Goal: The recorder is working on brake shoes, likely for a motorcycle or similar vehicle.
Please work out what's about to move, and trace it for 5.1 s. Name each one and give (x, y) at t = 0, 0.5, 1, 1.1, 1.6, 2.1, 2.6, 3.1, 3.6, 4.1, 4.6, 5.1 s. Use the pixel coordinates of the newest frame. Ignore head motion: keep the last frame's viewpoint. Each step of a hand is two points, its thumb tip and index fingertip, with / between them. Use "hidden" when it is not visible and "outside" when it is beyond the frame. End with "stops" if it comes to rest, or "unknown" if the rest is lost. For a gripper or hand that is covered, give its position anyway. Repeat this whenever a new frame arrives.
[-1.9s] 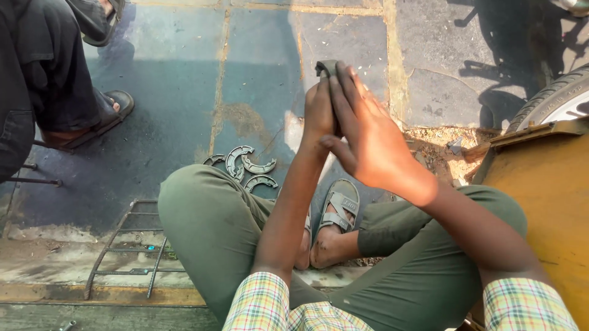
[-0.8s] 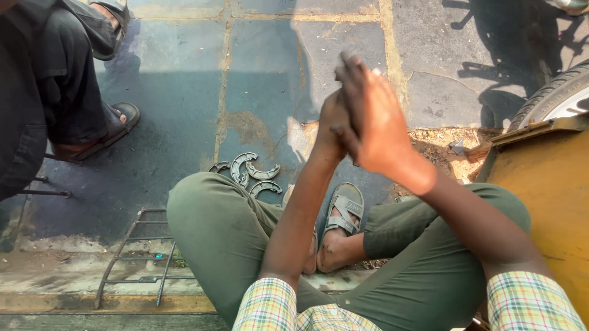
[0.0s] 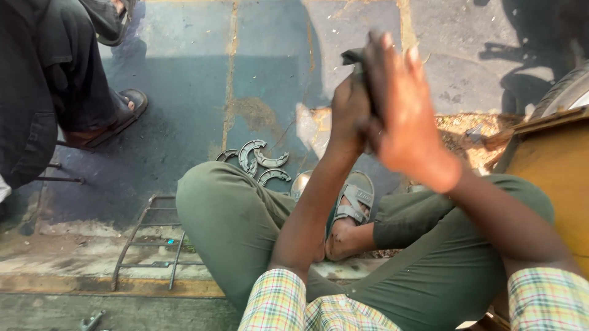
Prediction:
curved dark brake shoe: (364, 87) (357, 81) (345, 80) (331, 79) (332, 77) (352, 83) (356, 87) (351, 80) (369, 102) (373, 98) (385, 84) (379, 89)
left hand: (356, 67)/(382, 74) (339, 59)/(362, 72) (325, 61)/(343, 70) (320, 63)/(342, 63) (324, 57)/(350, 53) (347, 66)/(375, 61) (371, 77)/(387, 66) (362, 66)/(374, 72) (366, 84)/(387, 82) (376, 87)/(391, 88) (385, 82)/(396, 92) (388, 82)/(389, 97)
right hand: (368, 112)/(388, 48) (379, 75)/(404, 10) (359, 107)/(403, 32) (326, 157)/(343, 74) (336, 127)/(346, 42) (344, 115)/(371, 35) (339, 121)/(377, 34) (335, 116)/(364, 50) (370, 91)/(367, 45) (368, 94)/(362, 49) (376, 87)/(388, 26) (359, 111)/(374, 51)

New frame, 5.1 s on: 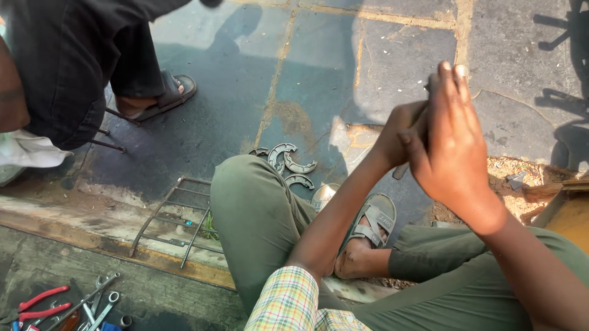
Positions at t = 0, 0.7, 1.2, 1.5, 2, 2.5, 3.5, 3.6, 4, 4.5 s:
curved dark brake shoe: (427, 115) (436, 118) (427, 105) (430, 108) (442, 112) (451, 111) (440, 111) (441, 109) (450, 111) (461, 101)
left hand: (439, 109)/(436, 124) (443, 117)/(444, 120) (433, 110)/(429, 115) (430, 105)/(428, 114) (438, 100)/(436, 117) (450, 118)/(438, 127) (443, 117)/(439, 124) (446, 117)/(440, 124) (450, 106)/(444, 120) (451, 93)/(448, 116)
right hand: (409, 132)/(438, 77) (413, 134)/(420, 100) (416, 143)/(405, 97) (416, 144)/(416, 92) (447, 110)/(450, 66) (448, 109)/(462, 58) (409, 151)/(422, 92) (416, 142)/(422, 92) (425, 131)/(442, 91) (492, 94)/(478, 60)

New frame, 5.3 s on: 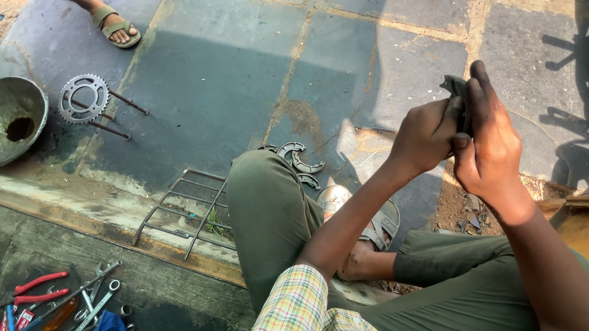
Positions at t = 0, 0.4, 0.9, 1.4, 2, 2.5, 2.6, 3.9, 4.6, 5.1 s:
curved dark brake shoe: (462, 110) (472, 123) (465, 145) (449, 119) (447, 120) (424, 106) (427, 106) (444, 93) (426, 92) (429, 90)
left hand: (460, 101)/(458, 119) (466, 122)/(457, 132) (465, 149)/(461, 154) (451, 115)/(442, 130) (450, 118)/(439, 133) (422, 88)/(446, 91) (425, 89)/(450, 90) (471, 113)/(458, 102) (459, 99)/(440, 94) (477, 107)/(442, 89)
right hand: (459, 127)/(474, 79) (486, 120)/(484, 71) (469, 114)/(466, 119) (440, 131)/(449, 95) (461, 121)/(472, 74) (406, 154)/(445, 86) (420, 160)/(470, 91) (466, 127)/(459, 91) (446, 116)/(435, 96) (447, 115)/(432, 99)

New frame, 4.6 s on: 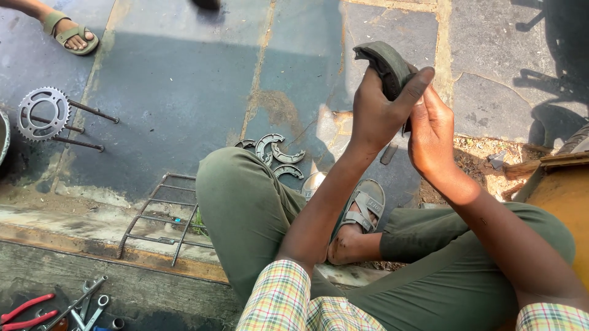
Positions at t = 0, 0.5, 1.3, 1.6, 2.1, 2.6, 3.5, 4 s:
curved dark brake shoe: (394, 74) (397, 71) (395, 73) (391, 73) (396, 81) (418, 114) (453, 131) (446, 109)
left hand: (426, 78)/(409, 74) (443, 85)/(409, 69) (420, 77)/(405, 80) (404, 74)/(400, 77) (412, 79)/(390, 85) (425, 137)/(403, 49) (449, 149)/(418, 159) (457, 128)/(428, 131)
right hand: (416, 96)/(405, 76) (418, 94)/(403, 80) (426, 99)/(394, 79) (407, 98)/(393, 80) (411, 92)/(413, 107) (423, 153)/(443, 120) (466, 157)/(451, 124) (461, 65)/(444, 59)

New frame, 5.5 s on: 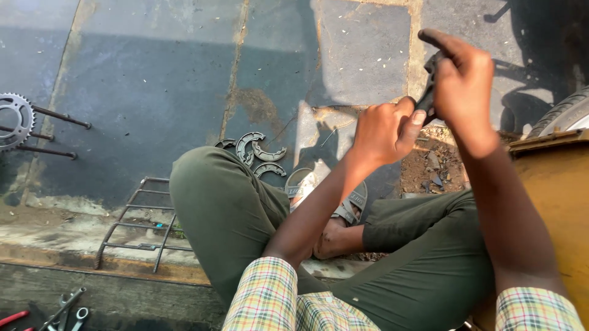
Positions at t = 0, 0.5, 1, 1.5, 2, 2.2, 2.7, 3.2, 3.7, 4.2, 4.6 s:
curved dark brake shoe: (429, 92) (424, 92) (443, 96) (414, 108) (428, 93) (417, 98) (420, 101) (415, 91) (411, 92) (409, 89) (413, 79)
left hand: (419, 112)/(406, 123) (414, 109)/(401, 120) (427, 122)/(412, 127) (415, 118)/(410, 119) (417, 115)/(408, 119) (417, 113)/(408, 121) (442, 112)/(409, 135) (422, 97)/(417, 129) (424, 96)/(412, 130) (426, 93)/(416, 125) (435, 95)/(418, 129)
right hand: (447, 62)/(426, 33) (440, 45)/(417, 52) (471, 28)/(434, 49) (430, 72)/(417, 63) (445, 51)/(426, 48) (429, 63)/(416, 57) (429, 58)/(415, 56) (418, 56)/(409, 57) (411, 59)/(400, 65) (408, 62)/(399, 61) (437, 35)/(399, 54)

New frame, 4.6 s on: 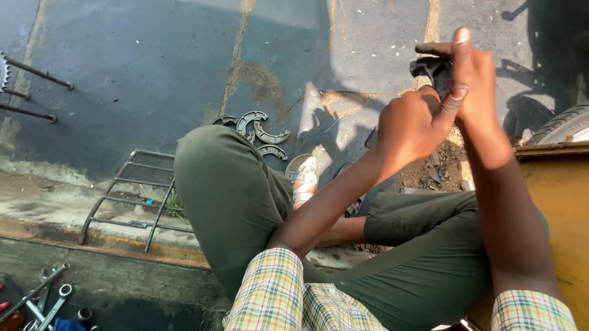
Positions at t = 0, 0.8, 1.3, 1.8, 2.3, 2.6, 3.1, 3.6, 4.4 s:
curved dark brake shoe: (435, 78) (438, 88) (426, 100) (440, 100) (443, 88) (423, 86) (432, 85) (435, 89) (430, 91)
left hand: (459, 96)/(430, 130) (463, 96)/(431, 131) (456, 107)/(428, 136) (461, 110)/(422, 134) (455, 100)/(432, 122) (442, 92)/(426, 126) (443, 100)/(425, 120) (444, 98)/(426, 122) (446, 107)/(416, 127)
right hand: (468, 35)/(421, 50) (478, 31)/(440, 62) (427, 53)/(431, 79) (476, 47)/(444, 68) (490, 49)/(428, 71) (444, 67)/(413, 70) (468, 51)/(423, 60) (473, 39)/(433, 55) (461, 52)/(424, 65)

